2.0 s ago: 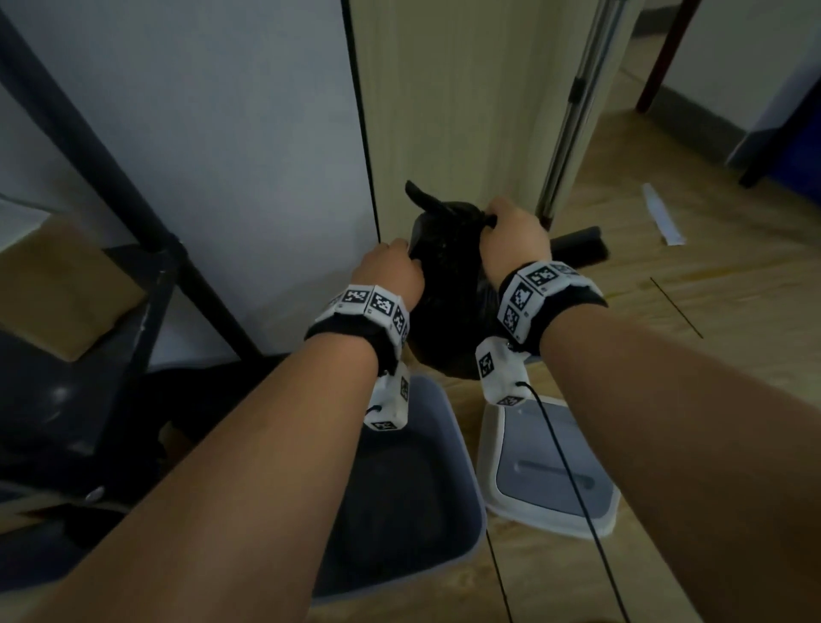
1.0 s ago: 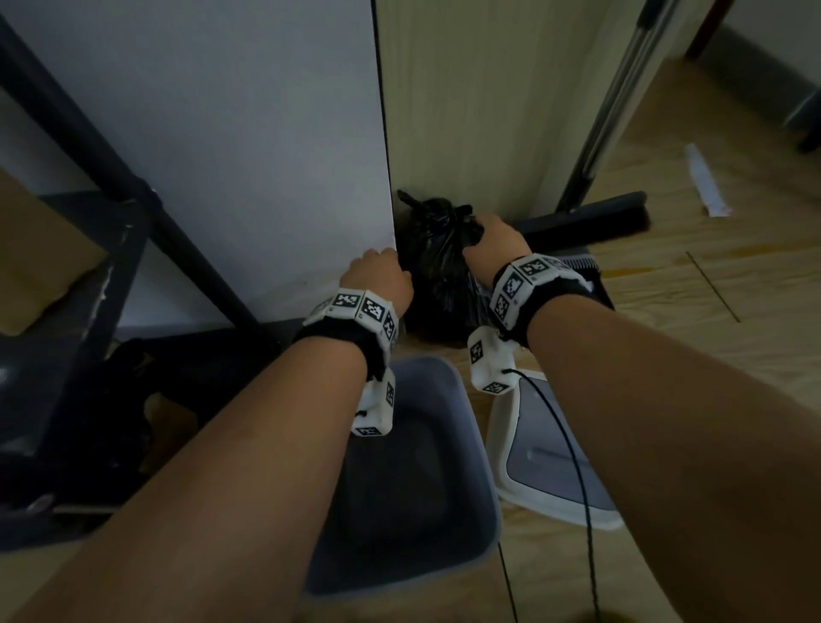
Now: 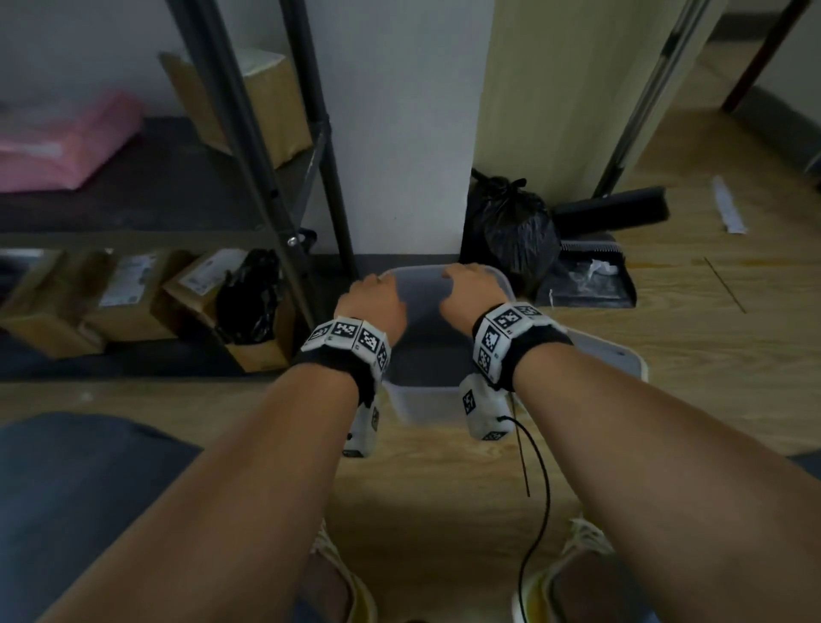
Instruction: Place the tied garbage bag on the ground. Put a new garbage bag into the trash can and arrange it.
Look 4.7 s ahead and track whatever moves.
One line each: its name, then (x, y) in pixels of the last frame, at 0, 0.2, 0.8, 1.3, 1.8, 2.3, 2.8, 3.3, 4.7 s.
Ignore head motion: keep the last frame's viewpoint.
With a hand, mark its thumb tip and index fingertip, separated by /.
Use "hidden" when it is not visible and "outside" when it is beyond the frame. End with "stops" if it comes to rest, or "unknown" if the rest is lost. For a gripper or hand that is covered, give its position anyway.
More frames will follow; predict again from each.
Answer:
empty black garbage bag: (250, 298) (250, 298) (250, 298) (276, 293) (281, 295) (245, 278) (293, 328) (403, 288) (442, 305)
left hand: (396, 298)/(388, 282) (353, 327)/(343, 313) (210, 341)/(203, 343) (217, 322)/(216, 320) (217, 331)/(217, 312) (178, 323)/(180, 323) (190, 316)/(198, 334) (348, 304)/(358, 303) (381, 207)/(369, 199)
right hand: (447, 298)/(447, 274) (408, 333)/(408, 304) (265, 354)/(256, 319) (263, 312)/(234, 265) (255, 308)/(262, 305) (239, 287)/(230, 271) (294, 304)/(271, 300) (456, 263)/(434, 255) (501, 255)/(496, 261)

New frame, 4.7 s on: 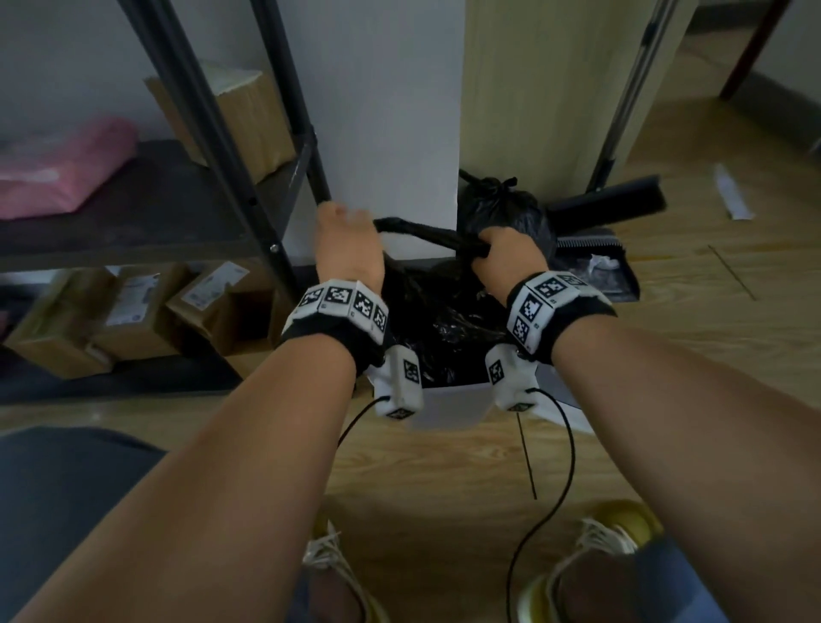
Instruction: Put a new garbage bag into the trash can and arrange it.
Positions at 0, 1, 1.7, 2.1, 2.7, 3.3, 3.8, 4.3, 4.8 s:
empty black garbage bag: (436, 308) (413, 317) (425, 313) (427, 316) (429, 327) (434, 318) (432, 323) (436, 326) (440, 331)
left hand: (358, 210)/(348, 205) (345, 275)/(358, 272) (359, 270)/(352, 283) (362, 277)/(351, 282) (352, 308)/(347, 308) (392, 359)/(393, 335) (379, 363)/(375, 357) (380, 387)/(378, 379) (392, 388)/(382, 413)
right hand: (483, 252)/(480, 259) (460, 282)/(458, 271) (488, 255)/(492, 247) (478, 254)/(480, 266) (491, 287)/(504, 279) (475, 345)/(470, 344) (480, 368)/(474, 347) (485, 374)/(497, 379) (502, 379)/(519, 406)

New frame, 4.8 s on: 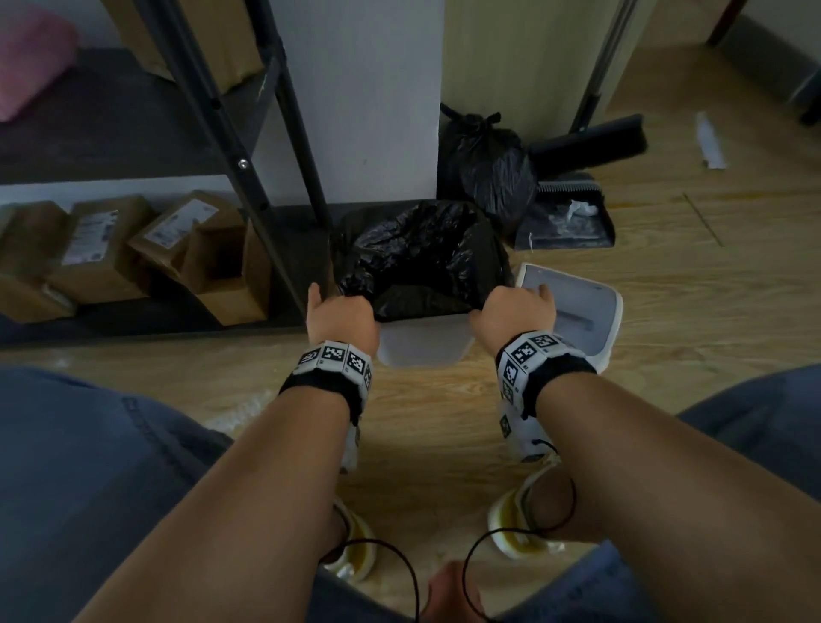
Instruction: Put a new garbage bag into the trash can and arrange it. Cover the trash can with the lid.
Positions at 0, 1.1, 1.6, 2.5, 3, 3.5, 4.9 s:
empty black garbage bag: (419, 259) (419, 243) (421, 245) (413, 246) stops
gray and white swing lid: (575, 315) (575, 315) (575, 315) (562, 309) (559, 311) (569, 306) (414, 218)
left hand: (371, 317)/(361, 339) (348, 304)/(354, 307) (362, 314)/(353, 314) (524, 324)/(519, 324) (519, 325)/(509, 322) (523, 314)/(512, 304) (351, 231)/(341, 237)
right hand: (480, 307)/(496, 331) (497, 305)/(499, 316) unknown

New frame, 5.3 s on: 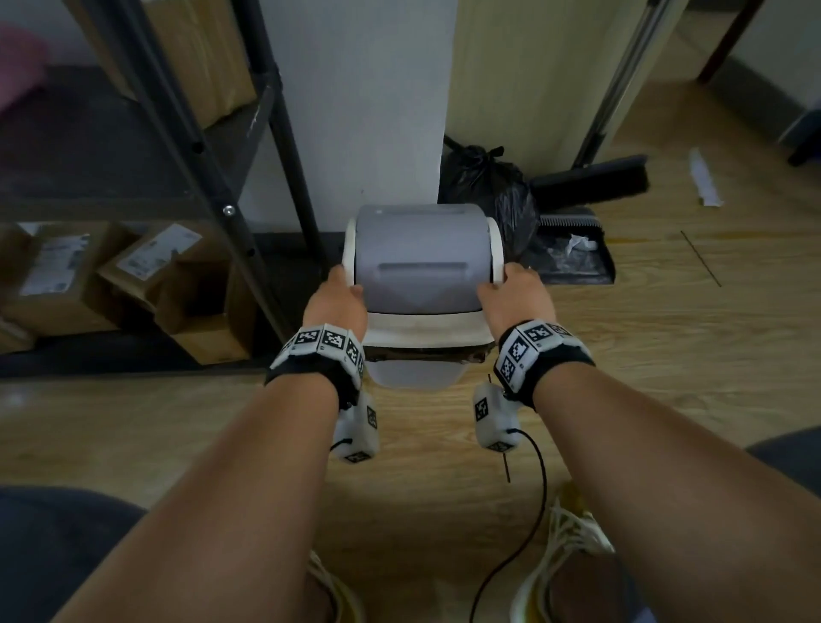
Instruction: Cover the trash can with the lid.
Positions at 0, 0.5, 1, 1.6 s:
gray and white swing lid: (423, 270) (424, 269) (410, 242) (403, 217)
gray plastic trash can: (418, 374) (418, 373) (411, 343) (404, 321)
left hand: (353, 281)/(345, 281) (361, 294)/(349, 299) (354, 267)/(342, 273) (351, 241)/(331, 242)
right hand: (494, 284)/(500, 284) (495, 296)/(496, 305) (469, 255)/(473, 269) (462, 242)/(466, 245)

